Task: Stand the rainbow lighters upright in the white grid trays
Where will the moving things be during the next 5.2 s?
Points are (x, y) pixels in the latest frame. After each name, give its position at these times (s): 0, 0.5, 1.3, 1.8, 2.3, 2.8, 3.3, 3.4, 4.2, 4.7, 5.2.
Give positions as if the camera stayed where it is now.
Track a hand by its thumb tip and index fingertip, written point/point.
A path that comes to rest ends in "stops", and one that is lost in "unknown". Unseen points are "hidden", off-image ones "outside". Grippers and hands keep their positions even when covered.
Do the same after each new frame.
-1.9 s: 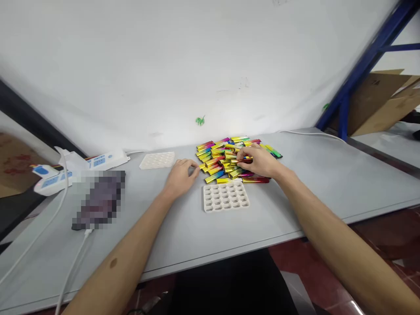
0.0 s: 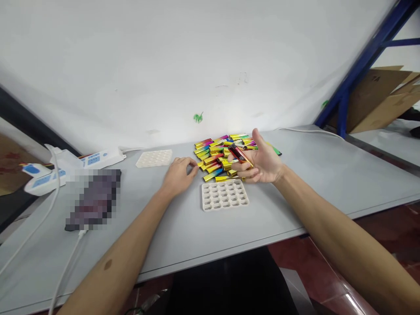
red and gold lighter: (243, 157) (234, 169) (235, 153) (241, 155) (243, 154) (240, 155) (216, 165) (214, 169) (207, 182) (203, 180) (202, 180)
left hand: (196, 167)/(197, 167) (197, 167)/(197, 168) (196, 167)/(197, 168) (197, 167)/(197, 168) (197, 167)/(197, 167) (196, 165)/(196, 167) (218, 216)/(210, 183) (217, 216)/(208, 184) (219, 217)/(204, 194) (220, 218)/(204, 196) (219, 218)/(207, 191)
right hand: (251, 131)/(232, 159) (236, 154)/(227, 178) (234, 145)/(223, 152) (236, 140)/(243, 161) (238, 139)/(246, 159) (234, 142)/(242, 160) (216, 166)/(221, 173) (214, 169)/(214, 168) (205, 190)/(205, 183) (196, 185)/(212, 183) (226, 154)/(225, 157)

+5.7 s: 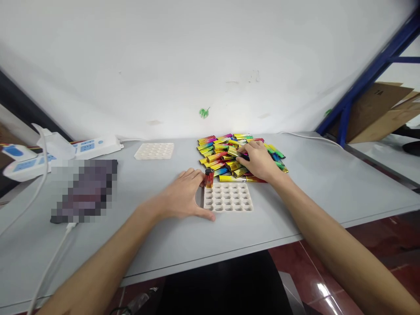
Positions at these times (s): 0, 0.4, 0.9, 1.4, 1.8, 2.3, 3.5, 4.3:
white grid tray: (228, 197) (228, 197) (228, 197) (228, 197) (228, 197) (228, 197) (226, 200) (217, 201)
red and gold lighter: (209, 179) (209, 179) (209, 179) (209, 179) (209, 179) (209, 179) (206, 181) (196, 182)
blue and gold lighter: hidden (244, 144) (243, 154) (241, 151) (250, 152) (246, 154) (216, 179) (205, 179)
left hand: (219, 220)/(207, 190) (218, 220)/(206, 190) (217, 218)/(205, 189) (216, 216)/(204, 190) (216, 216)/(204, 190) (216, 217)/(204, 189) (218, 189)/(204, 187) (211, 192)/(204, 187)
right hand: (239, 157)/(238, 154) (236, 147)/(238, 142) (235, 150)/(230, 152) (240, 141)/(242, 152) (247, 136)/(252, 158) (242, 142)/(248, 162) (219, 166)/(221, 173) (232, 153)/(240, 148)

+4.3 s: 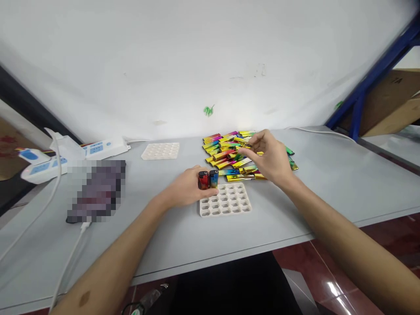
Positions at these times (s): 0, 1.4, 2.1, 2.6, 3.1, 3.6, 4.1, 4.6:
red and gold lighter: (203, 181) (202, 180) (201, 180) (202, 180) (202, 180) (196, 181) stops
green and gold lighter: (249, 148) (245, 162) (247, 161) (232, 168) (222, 178) (216, 180) stops
silver and gold lighter: hidden hidden hidden hidden hidden (246, 174) (236, 160) (239, 157)
left hand: (219, 191)/(211, 185) (223, 186)/(216, 183) (222, 185)/(213, 185) (220, 188)/(210, 186) (223, 190)/(210, 185) (217, 189)/(206, 187) (217, 196)/(207, 186) (211, 198)/(202, 185)
right hand: (239, 150)/(247, 145) (238, 147)/(251, 166) (240, 150)/(250, 163) (229, 167)/(229, 168) (221, 183)/(221, 179) (240, 183)/(239, 178) (239, 162)/(241, 164) (240, 164)/(237, 157)

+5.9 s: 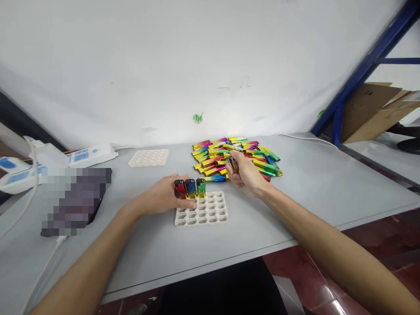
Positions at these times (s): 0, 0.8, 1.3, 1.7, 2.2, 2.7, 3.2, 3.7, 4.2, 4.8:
silver and gold lighter: (233, 164) (206, 186) stops
blue and gold lighter: hidden hidden hidden hidden (221, 178) (221, 170) (234, 164) (235, 164) (223, 171) (217, 181)
right hand: (229, 151)/(234, 170) (208, 186)/(216, 181) (206, 191)/(217, 181) (206, 189)/(216, 181) (222, 165)/(221, 176) (220, 166)/(224, 165) (230, 149)/(234, 171) (231, 149)/(234, 171) (221, 160)/(222, 167) (214, 186)/(227, 176)

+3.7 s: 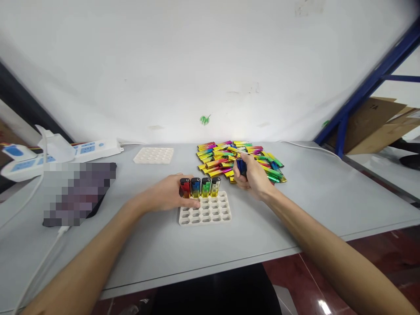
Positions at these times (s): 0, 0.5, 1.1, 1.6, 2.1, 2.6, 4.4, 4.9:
blue and gold lighter: (241, 167) (230, 173) (224, 183) stops
blue and gold lighter: hidden hidden hidden hidden (244, 169) (239, 165) hidden (236, 162)
right hand: (238, 153)/(240, 174) (229, 163)/(229, 169) (220, 188)/(233, 179) (232, 165)/(231, 174) (236, 176)/(241, 172) (238, 162)/(237, 163) unknown

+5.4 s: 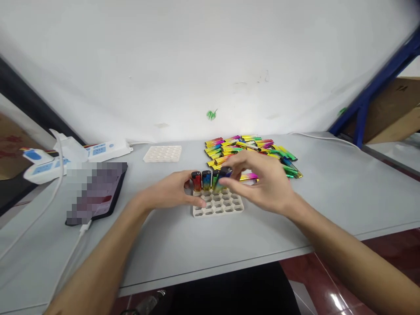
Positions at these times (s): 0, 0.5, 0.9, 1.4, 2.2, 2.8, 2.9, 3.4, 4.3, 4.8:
blue and gold lighter: (223, 176) (198, 183) stops
magenta and gold lighter: (248, 177) (248, 177) (248, 177) (252, 173) (256, 161) (261, 159) (261, 159) (259, 160) (252, 163) (216, 187)
left hand: (208, 204)/(203, 188) (207, 203)/(205, 193) (208, 197)/(204, 187) (208, 196)/(203, 188) (207, 197)/(204, 188) (208, 197)/(203, 187) (208, 197)/(203, 187) (209, 196)/(204, 186) (209, 197)/(204, 186) (212, 202)/(208, 189)
right hand: (223, 182)/(226, 171) (197, 190)/(198, 182) (235, 159)/(241, 166) (256, 177)/(253, 177) (250, 146)/(246, 165) (257, 143)/(263, 167) (257, 144)/(263, 167) (254, 146)/(261, 168) (252, 157)/(251, 159) (218, 195)/(218, 187)

